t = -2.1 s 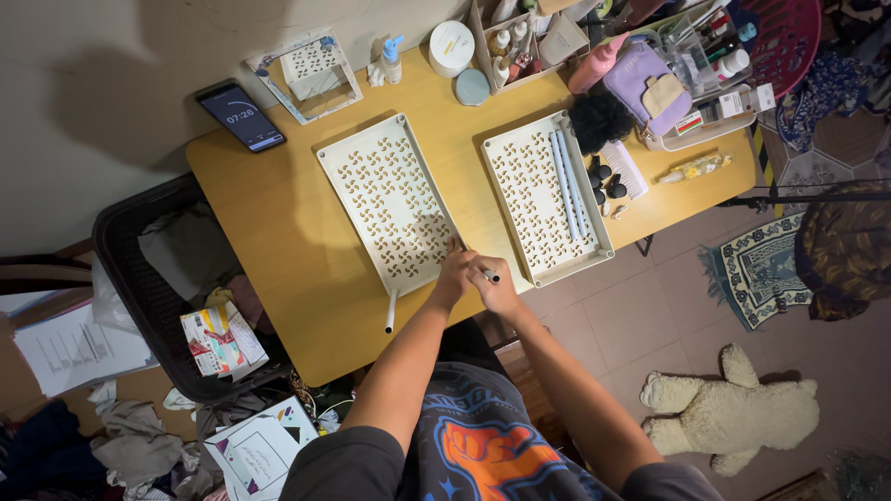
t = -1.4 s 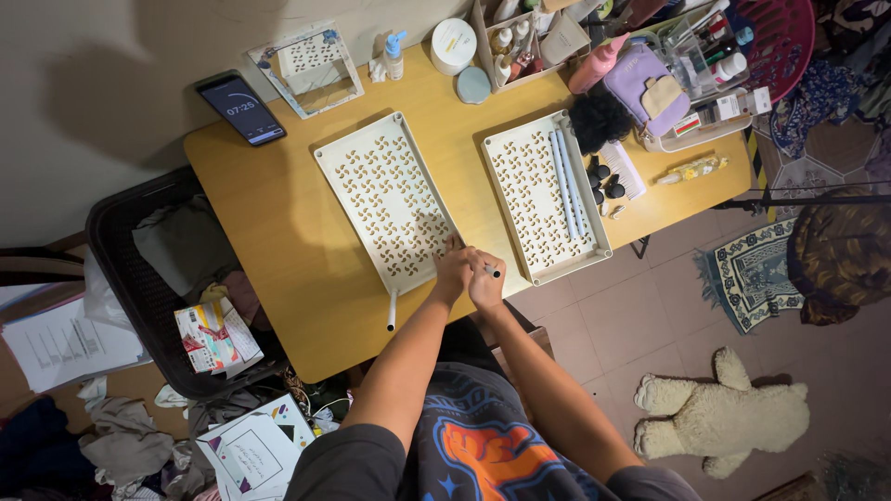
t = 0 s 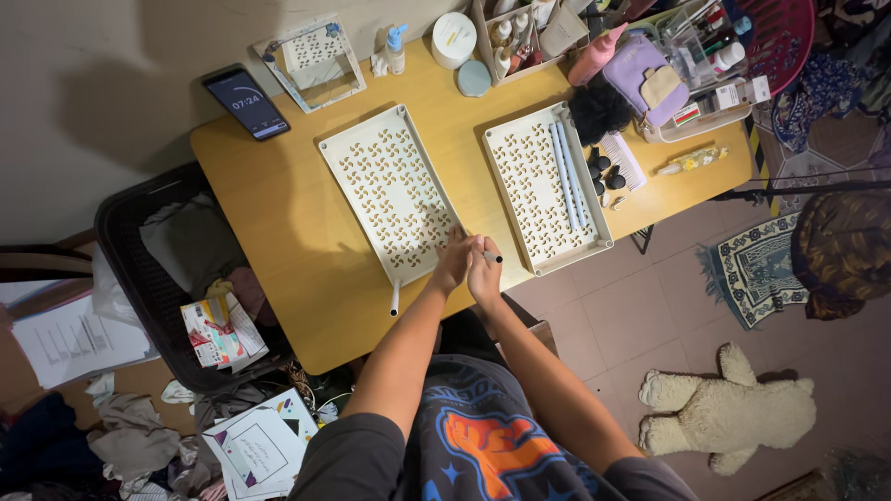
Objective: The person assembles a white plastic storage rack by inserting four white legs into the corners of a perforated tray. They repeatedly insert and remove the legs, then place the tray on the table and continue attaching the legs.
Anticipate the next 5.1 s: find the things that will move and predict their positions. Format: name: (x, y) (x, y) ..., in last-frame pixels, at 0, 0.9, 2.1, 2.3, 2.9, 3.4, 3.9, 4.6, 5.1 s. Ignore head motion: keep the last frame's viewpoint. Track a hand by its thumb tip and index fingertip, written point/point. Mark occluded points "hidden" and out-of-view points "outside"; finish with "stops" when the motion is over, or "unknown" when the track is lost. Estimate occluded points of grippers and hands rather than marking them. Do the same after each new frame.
white tubular rack leg: (484, 253) (488, 244) (533, 224) (548, 236) (584, 222) (555, 196) (539, 190) (542, 184) (549, 178)
left hand: (473, 250)/(480, 242) (474, 245)/(476, 237) (476, 243)/(478, 224) (483, 249)/(475, 226) (564, 283)/(567, 264) (588, 230)/(589, 217) (565, 215)/(560, 205) (558, 219)/(552, 208) (538, 231)/(531, 222)
right hand: (479, 237)/(470, 252) (475, 234)/(468, 243) (518, 229)/(521, 239) (539, 237)/(547, 248) (582, 237)/(587, 238) (589, 210)/(594, 197) (576, 194)/(579, 181) (567, 195)/(575, 177) (577, 214)/(587, 201)

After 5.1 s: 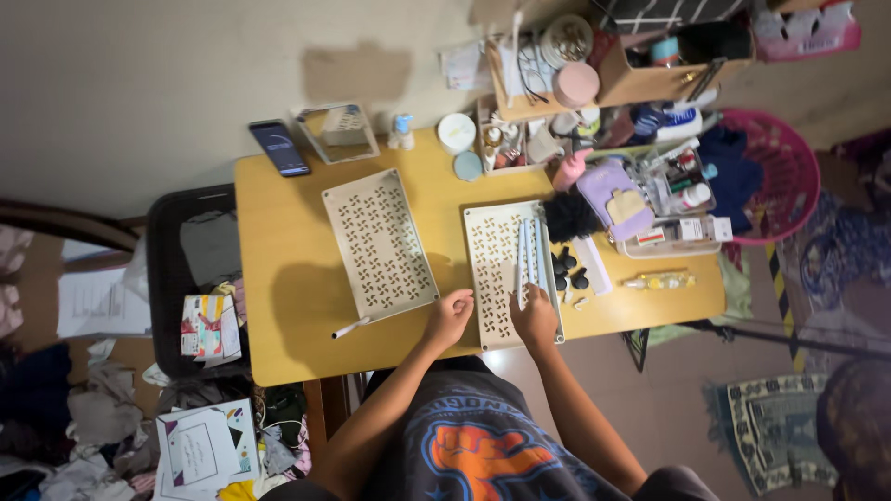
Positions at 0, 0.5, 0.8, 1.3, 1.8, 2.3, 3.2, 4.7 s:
white tubular rack leg: (522, 264) (498, 269) stops
left hand: (472, 301)/(471, 293) (436, 321)/(437, 305) (379, 328)/(380, 312) (296, 323)/(298, 311) (343, 341)/(332, 319) (355, 326)/(363, 321) (362, 327)/(370, 326) (363, 330)/(375, 330)
right hand: (513, 295)/(526, 286) (452, 302)/(458, 294) (415, 314)/(421, 307) (371, 338)/(379, 326) (351, 336)/(357, 318) (341, 329)/(341, 325) (344, 328)/(352, 337) (344, 329)/(350, 338)

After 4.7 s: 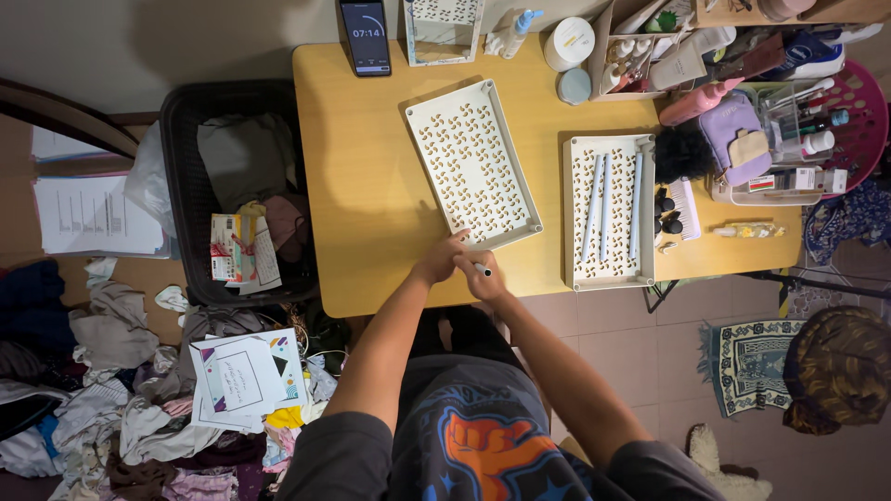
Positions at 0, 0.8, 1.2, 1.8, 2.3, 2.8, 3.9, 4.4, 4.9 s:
white perforated plastic tray: (473, 166) (470, 167) (472, 165) (472, 167) (474, 167) (478, 161) (487, 253) (507, 289) (531, 293)
white tubular rack leg: (476, 264) (479, 269) (483, 268) (482, 268) (480, 272) (496, 254) (657, 303) (687, 350) (716, 353)
left hand: (454, 261)/(469, 262) (460, 260)/(466, 262) (468, 259)/(475, 262) (465, 263)/(473, 261) (470, 269)/(471, 266) (474, 266)/(482, 256) (543, 313)/(526, 303) (582, 359)/(550, 346) (607, 366)/(582, 357)
right hand: (458, 260)/(461, 270) (461, 267)/(465, 273) (476, 248)/(461, 258) (464, 258)/(465, 269) (464, 276)/(477, 280) (477, 255)/(473, 262) (608, 322)/(622, 306) (589, 358)/(612, 346) (617, 362)/(636, 346)

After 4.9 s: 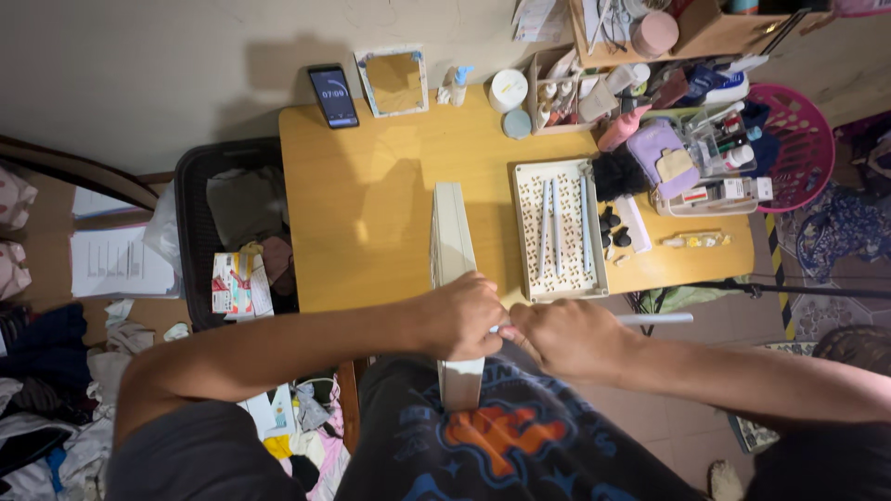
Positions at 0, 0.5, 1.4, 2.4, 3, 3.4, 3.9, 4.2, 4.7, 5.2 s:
white perforated plastic tray: (455, 292) (460, 292) (457, 299) (463, 261) (480, 228) (468, 223) (445, 233) (435, 238) stops
white tubular rack leg: (592, 323) (590, 322) (592, 317) (575, 287) (592, 286) (572, 282) (549, 252) (549, 225) stops
left hand: (499, 340)/(480, 335) (500, 339)/(479, 330) (499, 336)/(478, 327) (487, 298)/(471, 293) (476, 277)/(468, 277) (463, 290)/(451, 290) (431, 312)/(418, 303) (417, 311)/(415, 310) (422, 316)/(419, 311) (439, 304)/(431, 296)
right hand: (508, 337)/(530, 325) (510, 324)/(534, 339) (510, 332)/(535, 319) (537, 269)/(536, 289) (579, 248)/(574, 245) (562, 252)/(558, 246) (548, 242)/(554, 228) (532, 226)/(539, 214) (521, 229)/(528, 223) (522, 227)/(532, 219)

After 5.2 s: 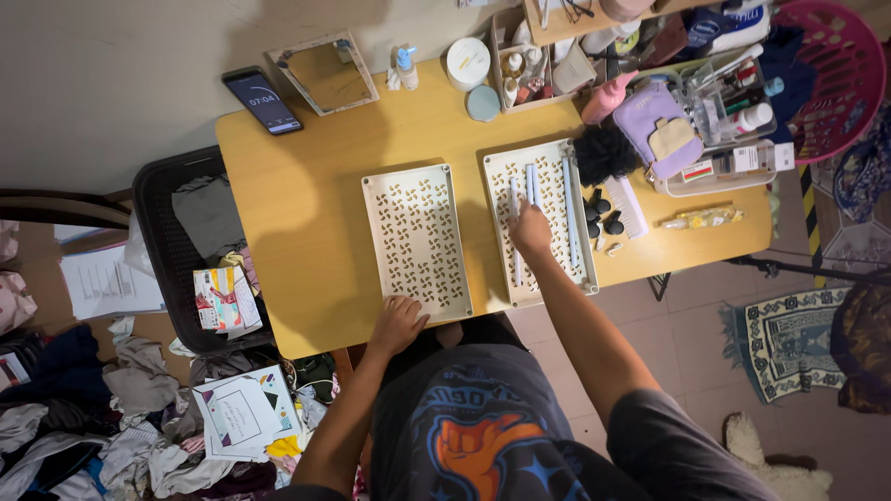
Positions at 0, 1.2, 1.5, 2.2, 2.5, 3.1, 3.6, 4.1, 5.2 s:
white perforated plastic tray: (416, 245) (445, 239) (520, 249) (585, 227) (586, 239) (571, 230) (552, 229) (553, 227) (568, 229)
left hand: (427, 316)/(418, 308) (401, 287)/(401, 287) (459, 287)/(461, 280) (578, 249)/(585, 249) (551, 235)/(565, 225) (522, 232)/(526, 229) (516, 235)/(511, 236) (518, 234)/(511, 235) (479, 244)/(482, 250)
right hand: (512, 219)/(522, 209) (493, 279)/(501, 254) (554, 309)/(571, 274) (574, 313)/(618, 285) (635, 267)/(653, 249) (614, 234)/(599, 243) (594, 232)/(587, 239) (596, 232)/(591, 229) (605, 268)/(630, 254)

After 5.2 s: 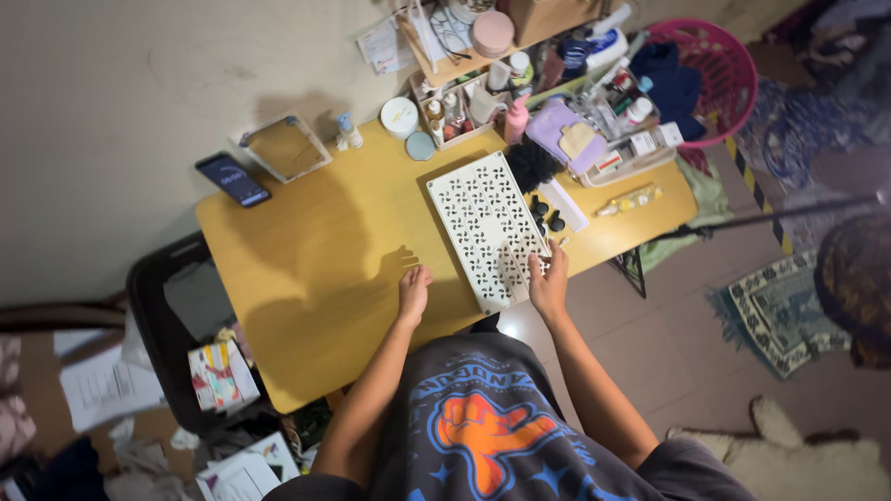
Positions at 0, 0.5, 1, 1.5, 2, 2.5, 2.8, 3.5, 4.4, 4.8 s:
white perforated plastic tray: (491, 231) (492, 230) (504, 229) (518, 237) (522, 233) (446, 259) (387, 276) (346, 297) (341, 292) (337, 289)
left hand: (423, 264)/(428, 270) (442, 262)/(441, 254) (467, 211)/(459, 196) (483, 189)/(471, 178) (469, 187)/(458, 181) (320, 235)/(347, 216) (275, 293)/(292, 250) (284, 341)/(275, 311) (289, 333)/(277, 307) (308, 314)/(284, 293)
right hand: (532, 257)/(550, 240) (520, 290)/(540, 277) (560, 294)/(569, 290) (563, 286)/(548, 285) (596, 289)/(578, 280) (570, 260)/(551, 262) (493, 283)/(490, 240) (418, 279)/(408, 249) (407, 265)/(400, 255) (414, 268)/(417, 254)

